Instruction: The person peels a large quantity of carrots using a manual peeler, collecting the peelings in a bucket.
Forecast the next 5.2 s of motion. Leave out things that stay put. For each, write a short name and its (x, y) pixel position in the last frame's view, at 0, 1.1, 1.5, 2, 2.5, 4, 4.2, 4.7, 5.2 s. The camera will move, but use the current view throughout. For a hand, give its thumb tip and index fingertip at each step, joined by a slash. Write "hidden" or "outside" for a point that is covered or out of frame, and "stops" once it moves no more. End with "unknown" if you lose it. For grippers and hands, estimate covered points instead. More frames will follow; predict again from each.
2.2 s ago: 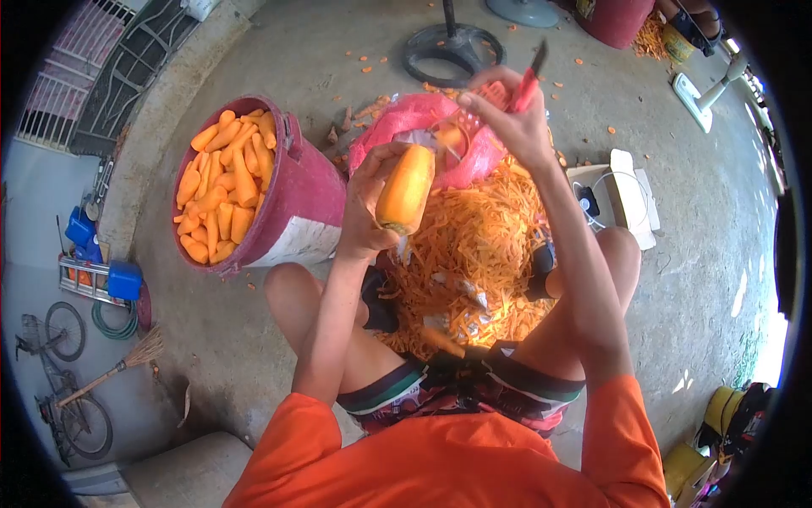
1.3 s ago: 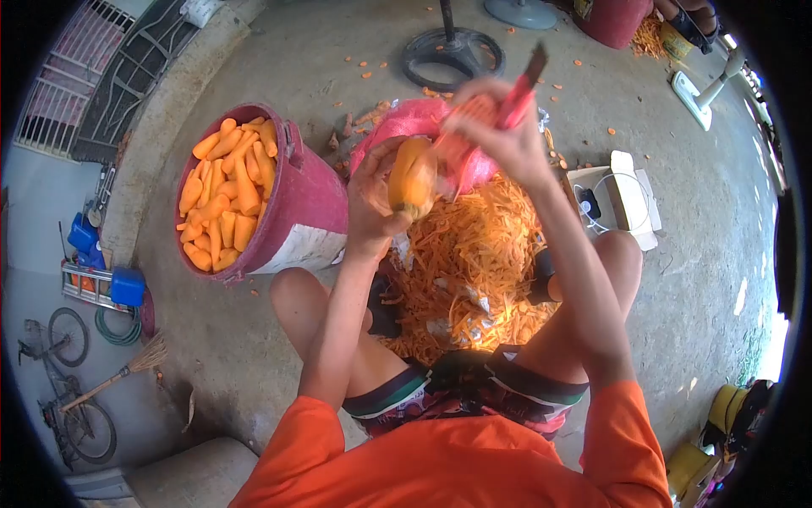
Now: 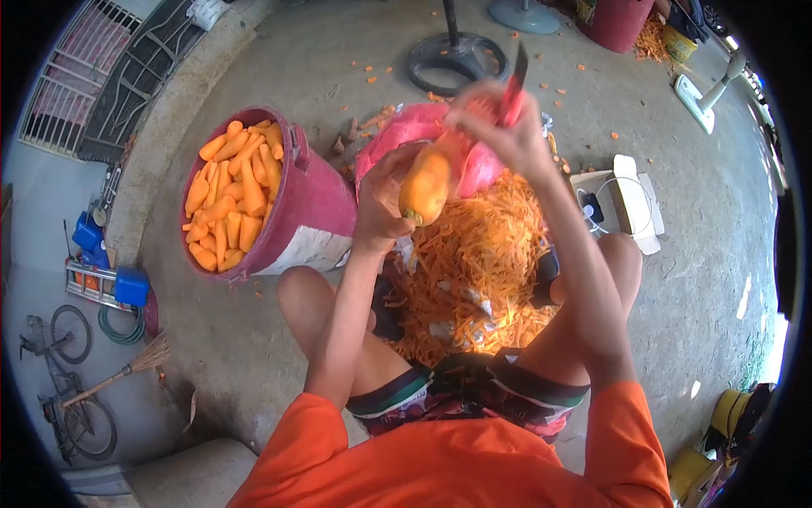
short thick carrot: (425, 185) (415, 193) (413, 163) (423, 176) (418, 188) (412, 179) (417, 178) (410, 167) (404, 169)
red vegetable peeler: (462, 132) (485, 116) (447, 150) (447, 158) (477, 110) (480, 97) (448, 131) (461, 123) (480, 103)
knife with pink-red handle: (514, 89) (535, 83) (513, 102) (505, 106) (530, 77) (534, 76) (519, 98) (532, 89) (542, 88)
left hand: (413, 224)/(418, 148) (400, 240)/(414, 148) (416, 199)/(406, 128) (435, 221)/(410, 136) (425, 240)/(416, 140) (417, 230)/(417, 135) (425, 226)/(415, 132) (413, 217)/(409, 131) (381, 208)/(412, 135)
right hand: (448, 119)/(456, 111) (473, 97)/(480, 95) (435, 130)/(446, 117) (430, 146)/(439, 131) (462, 92)/(470, 88) (458, 92)/(464, 85) (438, 118)/(444, 108) (444, 111)/(450, 99) (463, 95)/(473, 88)

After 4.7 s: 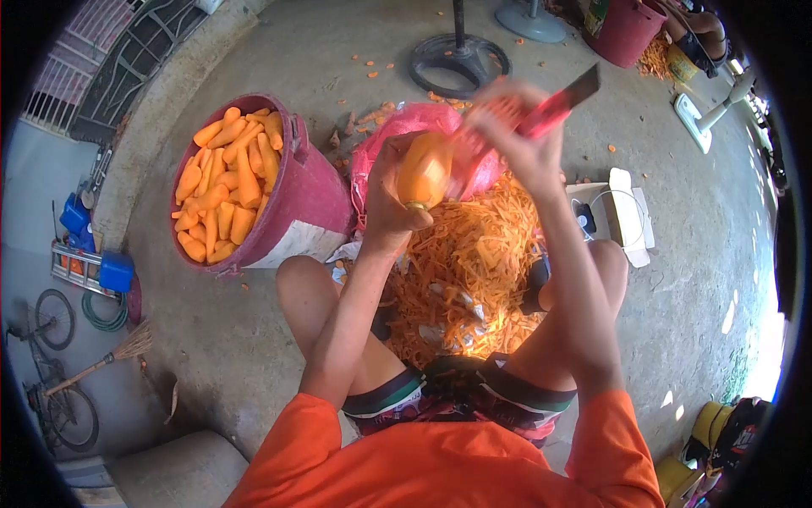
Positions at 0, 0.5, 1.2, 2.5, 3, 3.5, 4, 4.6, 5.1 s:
short thick carrot: (425, 170) (419, 171) (397, 167) (409, 169) (421, 189) (414, 214) (230, 184) stops
red vegetable peeler: (483, 131) (500, 111) (468, 169) (467, 203) (464, 228) (480, 202) (501, 194) (546, 180) (547, 179)
knife with pink-red handle: (558, 105) (563, 104) (494, 135) (464, 144) (445, 195) (468, 154) (508, 146) (551, 141) (547, 139)
left hand: (431, 224)/(424, 132) (397, 212)/(426, 137) (333, 150)/(418, 143) (429, 160)/(430, 172) (429, 200)/(414, 189) (417, 234)/(404, 216) (359, 169)/(367, 168) (429, 179)/(433, 168) (409, 150)/(403, 147)
right hand: (468, 117)/(474, 105) (483, 101)/(494, 95) (468, 145)/(479, 137) (463, 167)/(473, 165) (449, 206)/(451, 192) (465, 174)/(484, 169) (491, 162)/(511, 161) (544, 153)/(553, 141) (538, 158)/(547, 148)

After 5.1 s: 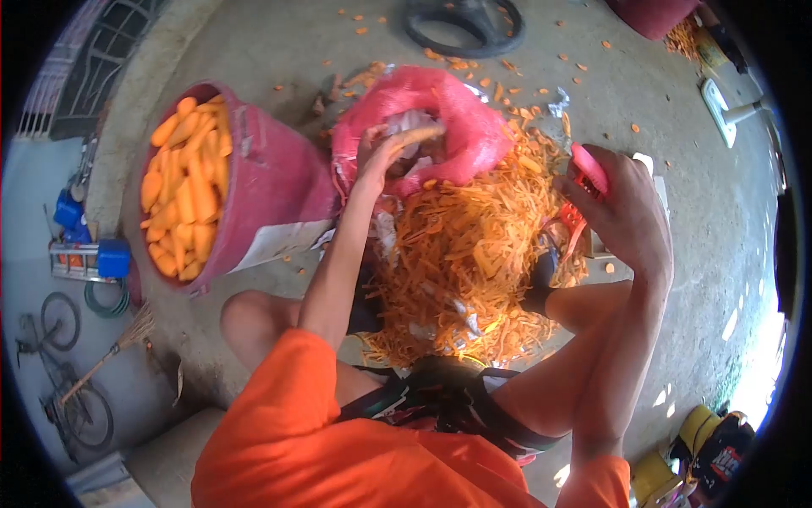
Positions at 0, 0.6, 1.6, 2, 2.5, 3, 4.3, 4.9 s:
long slender carrot: (409, 140) (360, 225) (384, 258) (386, 263) (375, 258) (386, 262) (368, 261) (369, 259)
red vegetable peeler: (572, 217) hidden (480, 145) (507, 118) (380, 305) (492, 138) (398, 287) (410, 254)
knife with pink-red handle: (581, 157) (481, 148) (542, 135) (572, 113) (452, 284) (563, 119) (465, 249) (518, 216)
left hand: (395, 132)/(388, 125) (378, 229)/(381, 200) (373, 210)/(398, 178) (385, 214)/(415, 182) (371, 194)/(396, 177) (383, 205)/(411, 183) (367, 196)/(404, 173) (362, 193)/(393, 175)
right hand: (565, 186)/(578, 168) (480, 171)/(496, 171) (459, 137)/(468, 116) (490, 105)/(507, 96) (383, 275)/(381, 253) (459, 141)/(470, 134) (375, 273)/(383, 252) (385, 246)/(397, 222)

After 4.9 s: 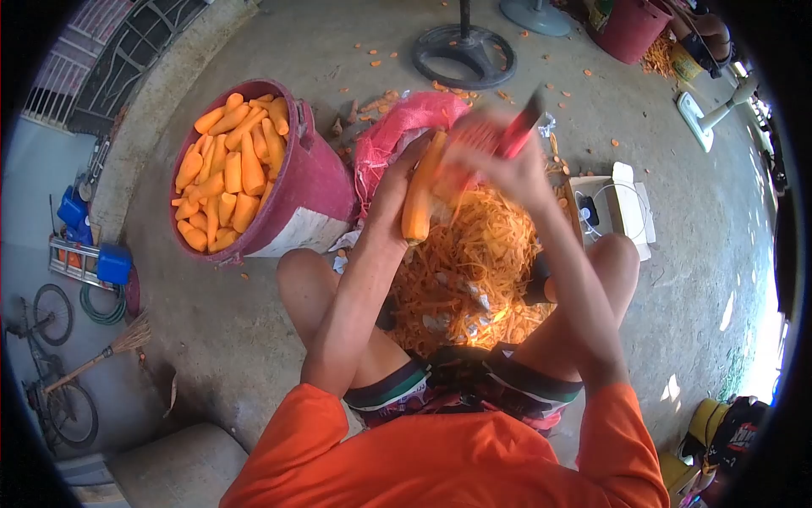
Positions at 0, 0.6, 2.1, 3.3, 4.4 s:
long slender carrot: (422, 187) (416, 169) (423, 185) (430, 192) (438, 199)
red vegetable peeler: (464, 154) (447, 163) (463, 164) (482, 137) (512, 116)
knife with pink-red handle: (523, 124) (488, 139) (525, 133) (541, 103) (564, 99)
left hand: (424, 135)/(442, 129) (412, 135)/(429, 129) (431, 141)/(443, 128) (427, 147)/(444, 135) (439, 161)/(464, 149)
right hand: (450, 147)/(457, 135) (438, 157)/(445, 135) (448, 162)/(455, 140) (481, 110)/(490, 100) (501, 102)/(508, 93)

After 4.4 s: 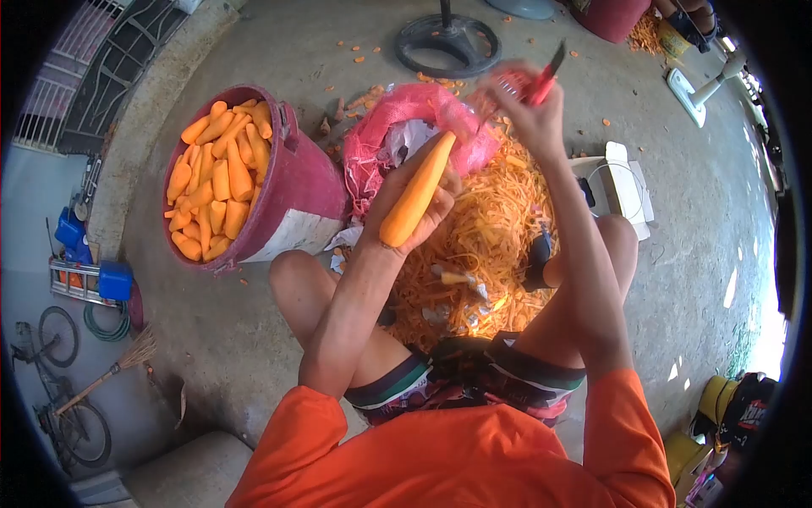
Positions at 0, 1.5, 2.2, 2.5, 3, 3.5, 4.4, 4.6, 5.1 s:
long slender carrot: (417, 190) (393, 150) (201, 162) (209, 159) stops
cone-shaped carrot: hidden hidden hidden hidden hidden (402, 156) (415, 139) (408, 146) (404, 148)
red vegetable peeler: (492, 99) hidden hidden (526, 182) (541, 157) (549, 168) (463, 187) (461, 184) (502, 113)
knife with pink-red handle: (546, 77) (436, 152) (484, 128) (513, 135) (540, 142) (545, 146) (448, 152) (442, 147) (525, 88)
left hand: (420, 151)/(446, 137) (408, 159)/(392, 134) (254, 169)/(273, 152) (400, 173)/(405, 172) (400, 174)/(400, 175) (404, 158)/(397, 145) (431, 150)/(401, 126) (422, 153)/(398, 135) (391, 128)/(396, 106)
right hand: (480, 86)/(487, 77) (430, 174)/(433, 153) (489, 161)/(494, 139) (520, 161)/(522, 137) (543, 151)/(544, 137) (548, 160)/(548, 145) (465, 167)/(454, 144) (457, 160)/(452, 149) (497, 103)/(510, 104)

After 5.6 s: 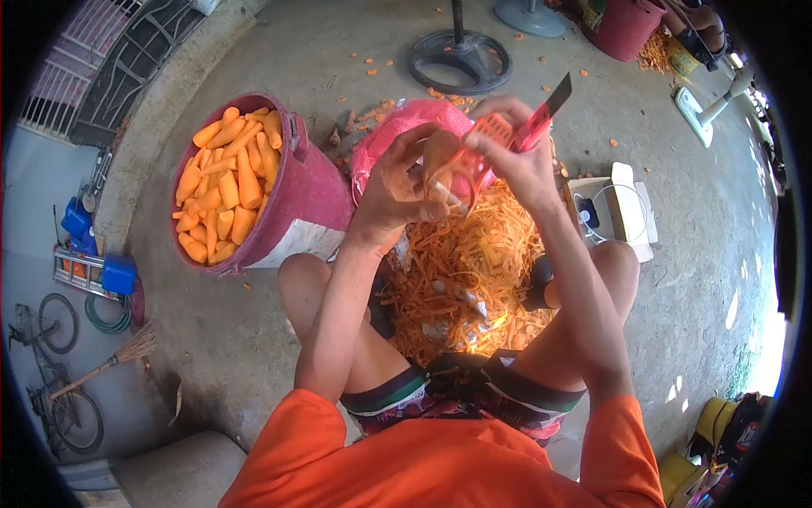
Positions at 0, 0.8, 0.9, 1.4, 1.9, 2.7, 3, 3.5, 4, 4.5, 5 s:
cone-shaped carrot: (439, 165) (448, 184) (453, 175) (449, 179) (451, 198) (448, 198) (442, 202) (442, 203) (442, 178) (445, 201) (450, 201)
red vegetable peeler: (476, 155) (521, 110) (509, 130) (529, 112) (523, 105) (514, 117) (516, 115) (504, 128) (486, 162) (508, 130) (513, 117)
knife with pink-red handle: (542, 116) (581, 95) (583, 110) (597, 105) (586, 94) (580, 106) (581, 100) (580, 109) (576, 143) (602, 119) (575, 98)
left hand: (448, 214)/(437, 126) (452, 241)/(446, 137) (458, 226)/(441, 126) (455, 239)/(444, 132) (442, 267)/(452, 147) (446, 258)/(443, 146) (437, 260)/(443, 149) (437, 257)/(435, 142) (451, 245)/(439, 133) (435, 278)/(443, 147) (439, 266)/(438, 149)
right hand: (468, 130)/(479, 118) (507, 86)/(519, 84) (495, 113)/(503, 107) (505, 106)/(515, 100) (508, 95)/(512, 89) (503, 102)/(514, 98) (502, 99)/(513, 93) (494, 111)/(501, 105) (480, 134)/(489, 119) (506, 108)/(518, 99) (501, 105)/(510, 92)

